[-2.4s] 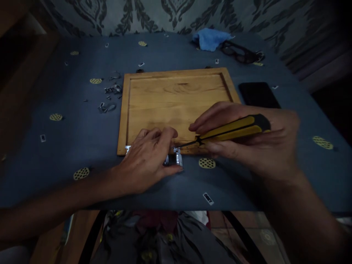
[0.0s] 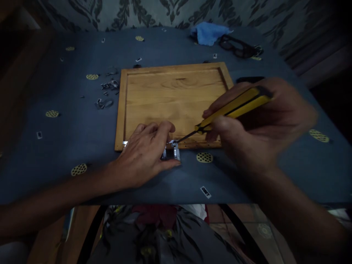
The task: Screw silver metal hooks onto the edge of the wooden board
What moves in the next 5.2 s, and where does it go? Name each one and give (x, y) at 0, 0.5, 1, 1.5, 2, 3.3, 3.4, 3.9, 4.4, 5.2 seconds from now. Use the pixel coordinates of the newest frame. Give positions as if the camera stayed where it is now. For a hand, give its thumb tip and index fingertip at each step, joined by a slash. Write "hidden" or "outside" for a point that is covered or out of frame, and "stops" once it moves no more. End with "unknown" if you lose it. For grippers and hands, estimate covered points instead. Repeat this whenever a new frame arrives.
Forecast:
yellow and black screwdriver: (223, 115) (221, 113) (216, 120) (216, 121) (214, 120) (212, 129) (211, 127) (211, 124) stops
right hand: (205, 113)/(223, 115) (208, 110)/(219, 114) (193, 127)/(201, 124) (188, 140)/(209, 122) (185, 130)/(212, 129) (193, 138)/(189, 128) (193, 135)/(188, 126) (184, 137)/(197, 130) (198, 131)/(194, 116) (198, 123)/(216, 122)

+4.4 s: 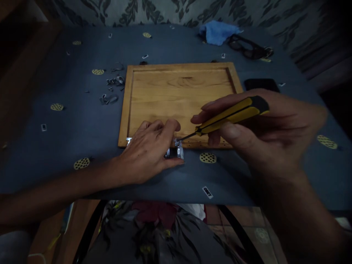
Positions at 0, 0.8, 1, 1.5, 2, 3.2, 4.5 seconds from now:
yellow and black screwdriver: (222, 120) (222, 120) (222, 119) (223, 114) (220, 128) (222, 125) (217, 122)
right hand: (207, 128)/(205, 113) (207, 121)/(226, 120) unknown

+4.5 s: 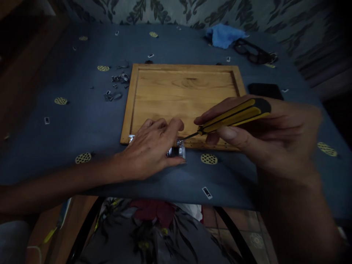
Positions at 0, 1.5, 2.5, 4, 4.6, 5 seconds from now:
yellow and black screwdriver: (223, 121) (257, 113) (226, 121) (228, 119) (224, 122) (225, 122)
right hand: (209, 128)/(207, 121) (240, 103)/(233, 111) (202, 128)/(206, 126) (199, 127)/(207, 125) (191, 130)/(212, 131) (192, 128)/(211, 130)

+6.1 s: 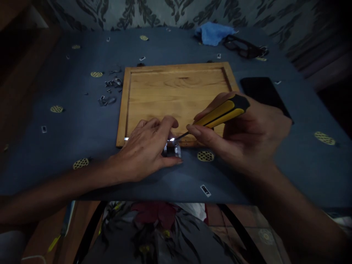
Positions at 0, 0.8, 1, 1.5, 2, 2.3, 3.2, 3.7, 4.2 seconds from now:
yellow and black screwdriver: (211, 120) (212, 117) (231, 118) (217, 115) (212, 117) (210, 117) (209, 117) (228, 108) (227, 109)
right hand: (180, 126)/(205, 133) (180, 121)/(200, 130) (196, 115)/(210, 126) (184, 120)/(205, 127) (187, 124)/(191, 124) (192, 123)/(190, 122) (185, 121)/(191, 125) (214, 101)/(205, 114) (184, 139)/(186, 115)

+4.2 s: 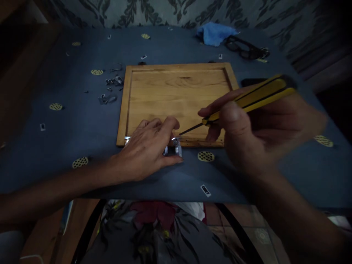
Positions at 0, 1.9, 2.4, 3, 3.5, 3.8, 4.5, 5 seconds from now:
yellow and black screwdriver: (231, 109) hidden (252, 109) (228, 111) (220, 114) (236, 98) hidden hidden

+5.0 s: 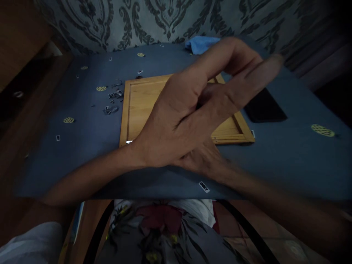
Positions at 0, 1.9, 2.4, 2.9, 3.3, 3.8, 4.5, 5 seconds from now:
yellow and black screwdriver: hidden hidden (194, 136) (217, 107) (215, 107) (199, 117) (202, 104) (183, 106)
right hand: (155, 160)/(162, 135) (163, 159)/(169, 141) (186, 125)/(198, 128) (202, 110)/(220, 111) (197, 115)/(218, 116) (183, 127)/(198, 121) (195, 103)/(200, 102) unknown

